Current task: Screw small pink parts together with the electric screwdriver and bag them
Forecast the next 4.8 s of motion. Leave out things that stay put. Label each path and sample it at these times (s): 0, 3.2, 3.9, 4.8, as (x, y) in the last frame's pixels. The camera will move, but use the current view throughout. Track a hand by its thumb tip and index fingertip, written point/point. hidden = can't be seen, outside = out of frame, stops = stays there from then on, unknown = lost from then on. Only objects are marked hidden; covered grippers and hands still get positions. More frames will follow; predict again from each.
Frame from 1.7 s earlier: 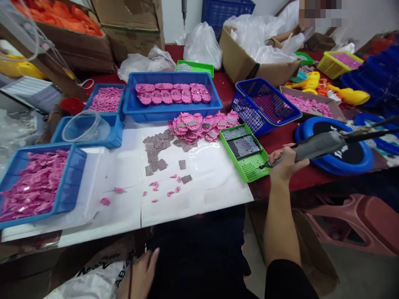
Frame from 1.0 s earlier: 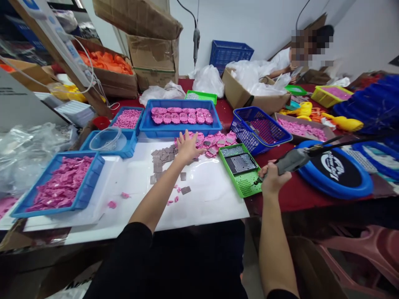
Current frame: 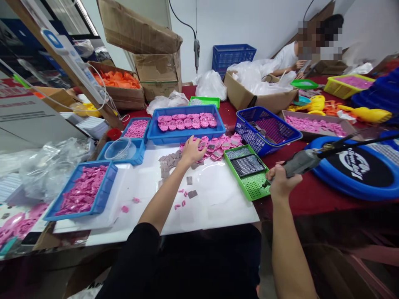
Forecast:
grey electric screwdriver: (298, 164) hidden (281, 200) (304, 192)
left hand: (204, 148)/(201, 141) (244, 225)/(246, 214) (243, 224)/(245, 208) (245, 221)/(246, 215)

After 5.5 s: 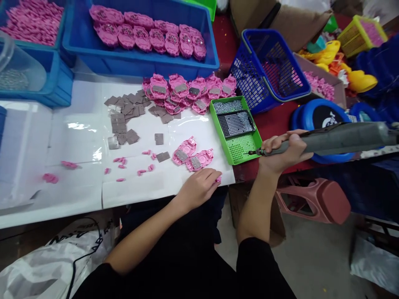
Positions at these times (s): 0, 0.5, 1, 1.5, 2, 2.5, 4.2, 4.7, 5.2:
grey electric screwdriver: (327, 140) (325, 133) (313, 126) (306, 124) (309, 194) (275, 185) (311, 135) (322, 186) (280, 166)
pink plastic toy casing: (199, 160) (199, 160) (199, 160) (199, 160) (199, 160) (199, 160) (199, 160) (201, 159) (210, 176)
left hand: (219, 180)/(221, 177) (220, 181)/(222, 177) (219, 181)/(221, 177) (219, 181)/(220, 178) (219, 181)/(221, 176) (219, 182)/(222, 178) (125, 237)/(126, 247) (215, 173)/(214, 162) (216, 176)/(215, 169)
right hand: (291, 136)/(289, 136) (295, 128)/(290, 129) (284, 120)/(281, 128) (279, 118)/(277, 125) (264, 181)/(266, 176) (235, 179)/(239, 178) (282, 134)/(284, 134) (302, 180)/(309, 165) (249, 159)/(252, 154)

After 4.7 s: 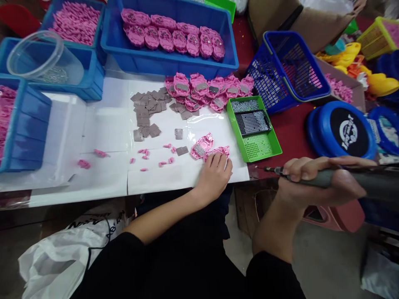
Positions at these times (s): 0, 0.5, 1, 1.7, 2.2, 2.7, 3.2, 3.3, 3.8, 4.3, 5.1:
grey electric screwdriver: (349, 180) (306, 160) (297, 160) (286, 151) (327, 159) (336, 165) (326, 171) (325, 171) (313, 176) (295, 159) (342, 144)
pink plastic toy casing: (217, 155) (225, 171) (225, 171) (224, 170) (220, 167) (220, 166) (216, 166) (216, 166) (218, 167) (224, 170) (126, 254)
left hand: (230, 169)/(229, 159) (231, 172)/(230, 165) (230, 173)/(228, 169) (231, 173)/(228, 169) (234, 175)/(237, 168) (234, 176)/(232, 176) (233, 176)/(233, 169) (233, 176)/(233, 170) (233, 176)/(232, 169) (228, 173)/(230, 159) (152, 252)/(150, 246)
right hand: (327, 174)/(335, 160) (273, 153)/(275, 149) (253, 155)/(255, 155) (247, 153)/(250, 149) (281, 154)/(278, 149) (299, 160)/(294, 152) (298, 163)/(293, 154) (297, 164)/(293, 154) (276, 165)/(278, 158) (256, 153)/(259, 153) (322, 140)/(320, 134)

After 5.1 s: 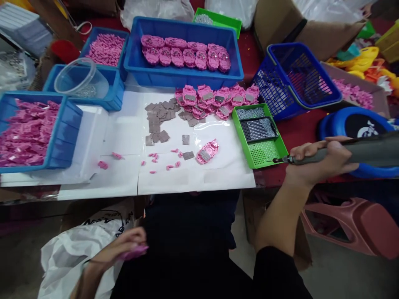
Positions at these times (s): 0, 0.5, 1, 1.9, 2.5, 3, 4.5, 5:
grey electric screwdriver: (352, 152) (353, 147) (352, 149) (329, 174) (295, 167) (339, 170) (338, 181) (331, 186)
pink plastic toy casing: (207, 152) (207, 152) (207, 152) (230, 176) (232, 177) (232, 175) (230, 177) (229, 178)
right hand: (330, 147)/(328, 142) (320, 142)/(320, 141) (313, 146)/(314, 146) (288, 165)/(290, 160) (255, 161)/(260, 160) (319, 160)/(316, 151) (293, 176)/(297, 166) (282, 176)/(286, 168)

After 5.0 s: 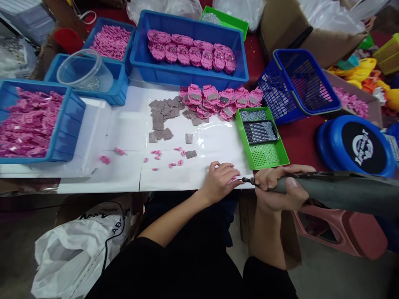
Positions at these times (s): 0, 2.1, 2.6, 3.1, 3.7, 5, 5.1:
grey electric screwdriver: (330, 189) (329, 160) (346, 168) (382, 167) (362, 161) (355, 172) (355, 173)
right hand: (284, 178)/(288, 171) (314, 153)/(353, 141) (322, 157)/(355, 151) (328, 157)/(347, 147) (316, 152)/(331, 145) (319, 161)/(338, 154) (319, 163)/(338, 154)

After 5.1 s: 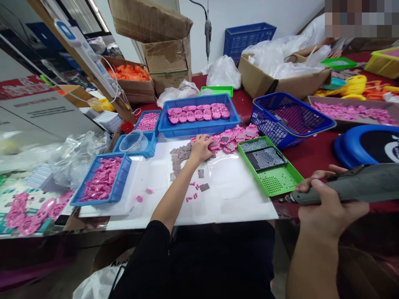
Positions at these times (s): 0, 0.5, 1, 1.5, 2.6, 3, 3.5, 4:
grey electric screwdriver: (349, 186) (348, 188) (345, 188) (348, 187) (378, 198) (397, 177) (359, 162) (351, 165)
pink plastic toy casing: hidden hidden hidden (217, 153) (235, 200) (235, 202) (236, 202) (246, 205)
pink plastic toy casing: hidden hidden hidden (220, 147) (242, 189) stops
pink plastic toy casing: hidden hidden hidden (209, 143) (224, 181) stops
left hand: (211, 150)/(214, 143) (210, 151)/(213, 143) (207, 148)/(212, 142) (217, 155)/(223, 149) (227, 199)/(238, 193) (228, 212)/(231, 193) (228, 194)/(224, 180) (246, 211)/(251, 197)
right hand: (311, 180)/(327, 170) (310, 180)/(329, 171) (311, 180)/(330, 173) (314, 180)/(336, 170) (332, 189)/(352, 178) (353, 172)/(367, 170) (324, 159)/(320, 163) (316, 163)/(316, 164)

